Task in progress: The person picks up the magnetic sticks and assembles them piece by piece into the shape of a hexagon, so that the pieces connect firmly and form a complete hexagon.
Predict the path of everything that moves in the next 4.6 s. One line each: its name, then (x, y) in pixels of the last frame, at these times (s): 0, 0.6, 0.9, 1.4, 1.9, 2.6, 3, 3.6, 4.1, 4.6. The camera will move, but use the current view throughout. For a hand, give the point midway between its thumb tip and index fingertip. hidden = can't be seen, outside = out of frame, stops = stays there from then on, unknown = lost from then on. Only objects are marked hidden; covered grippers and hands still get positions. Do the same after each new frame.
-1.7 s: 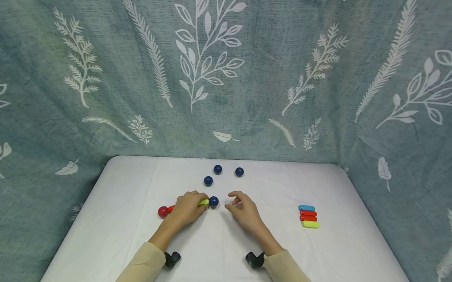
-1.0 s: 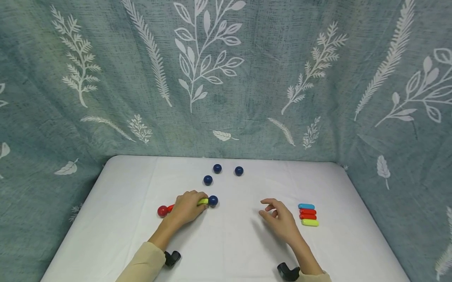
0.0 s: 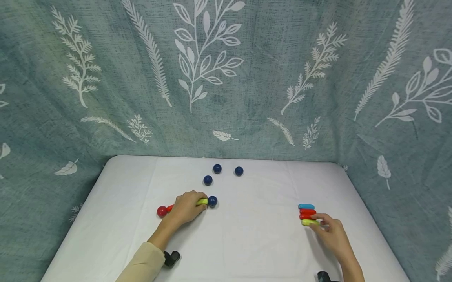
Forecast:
chain of magnetic sticks and balls: (202, 202) (202, 202) (202, 202) (202, 202) (202, 202) (202, 202) (201, 201) (202, 202) (178, 203) (177, 203)
yellow-green magnetic stick: (310, 222) (310, 225) (310, 225) (293, 222) (264, 215) (230, 203) (224, 203) (221, 202) (217, 201) (215, 202)
right hand: (313, 218) (313, 222) (312, 223) (295, 219) (267, 213) (234, 202) (230, 201) (226, 200) (222, 199) (225, 196)

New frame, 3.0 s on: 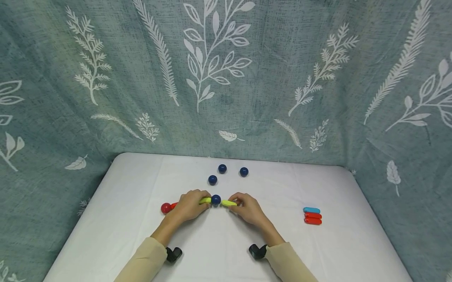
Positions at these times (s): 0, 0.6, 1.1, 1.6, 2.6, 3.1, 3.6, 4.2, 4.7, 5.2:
chain of magnetic sticks and balls: (206, 201) (206, 201) (183, 201) stops
yellow-green magnetic stick: (229, 203) (226, 202) (222, 201) stops
dark blue magnetic ball: (244, 172) (244, 172) (244, 172) (244, 172) (244, 172) (244, 171) (244, 171) (243, 178) (241, 193) (239, 201)
right hand: (234, 202) (231, 200) (227, 199) (229, 196) (250, 169) (249, 170) (249, 170) (249, 177) (245, 191) (243, 199)

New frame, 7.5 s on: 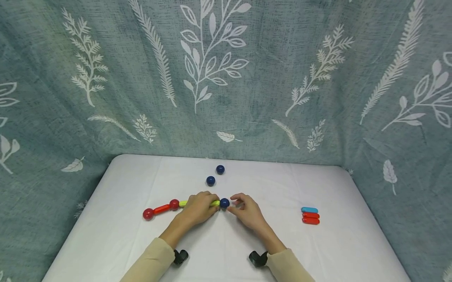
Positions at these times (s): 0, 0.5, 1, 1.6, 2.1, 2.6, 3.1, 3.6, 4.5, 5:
red magnetic stick: (311, 221) (311, 221) (311, 221) (311, 221) (311, 220) (311, 222) (304, 220) (282, 214) (246, 205) (236, 205)
right hand: (235, 201) (258, 203) (280, 207) (306, 213) (315, 216) (314, 220) (307, 218) (285, 212) (251, 204) (241, 203)

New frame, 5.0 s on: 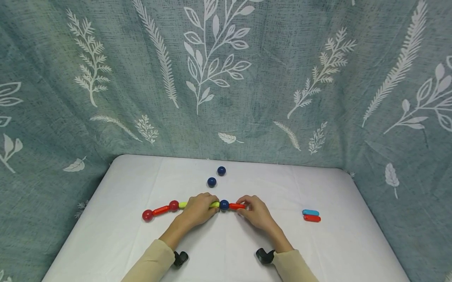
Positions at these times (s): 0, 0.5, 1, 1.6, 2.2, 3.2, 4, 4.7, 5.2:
chain of magnetic sticks and balls: (183, 205) (177, 206) stops
dark blue magnetic ball: (224, 205) (216, 206) stops
red magnetic stick: (237, 206) (228, 206) stops
dark blue magnetic ball: (222, 171) (222, 171) (222, 171) (222, 171) (222, 171) (238, 190) (236, 206) stops
right hand: (242, 204) (233, 203) (231, 192) (230, 168) (227, 169) (242, 188) (241, 204) (241, 204) (265, 206)

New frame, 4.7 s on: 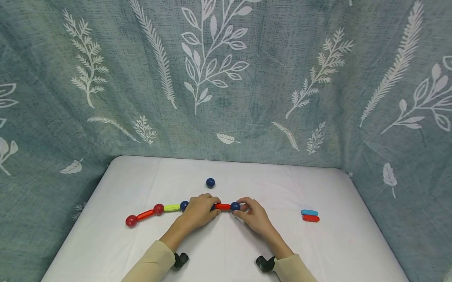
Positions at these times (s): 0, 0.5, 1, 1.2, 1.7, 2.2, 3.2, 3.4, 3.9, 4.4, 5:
red magnetic stick: (311, 219) (311, 219) (311, 219) (311, 219) (311, 218) (311, 221) (262, 212) (257, 211) (248, 211) stops
right hand: (240, 205) (264, 206) (296, 210) (304, 211) (316, 215) (314, 218) (266, 210) (261, 210) (253, 209) stops

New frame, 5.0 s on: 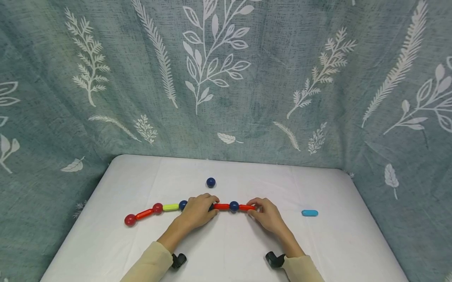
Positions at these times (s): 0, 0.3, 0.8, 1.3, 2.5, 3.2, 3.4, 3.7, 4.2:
chain of magnetic sticks and balls: (170, 207) (197, 206) (171, 207) (171, 214) (173, 227) (177, 232) (177, 233) (176, 234) (181, 242)
yellow-green magnetic stick: hidden (197, 206) (197, 206) (195, 207) (188, 210) (186, 212) (184, 213) (182, 215) hidden
dark blue magnetic ball: (211, 207) (209, 206) (209, 206) (208, 206) (201, 206) (196, 205) (195, 205) (192, 206) hidden
red magnetic stick: (221, 207) (221, 206) (221, 207) (221, 206) (213, 205) (209, 205) (208, 204) (205, 205) hidden
dark blue magnetic ball: (234, 206) (234, 206) (234, 206) (233, 205) (225, 204) (221, 204) stops
red magnetic stick: (247, 208) (247, 207) (247, 208) (246, 206) (238, 205) (234, 204) (232, 203) stops
left hand: (224, 204) (205, 203) (159, 210) (164, 223) (185, 255) (201, 261) (203, 260) (207, 256) (224, 207)
right hand: (252, 206) (252, 205) (252, 205) (251, 204) (244, 203) (240, 201) (238, 201) stops

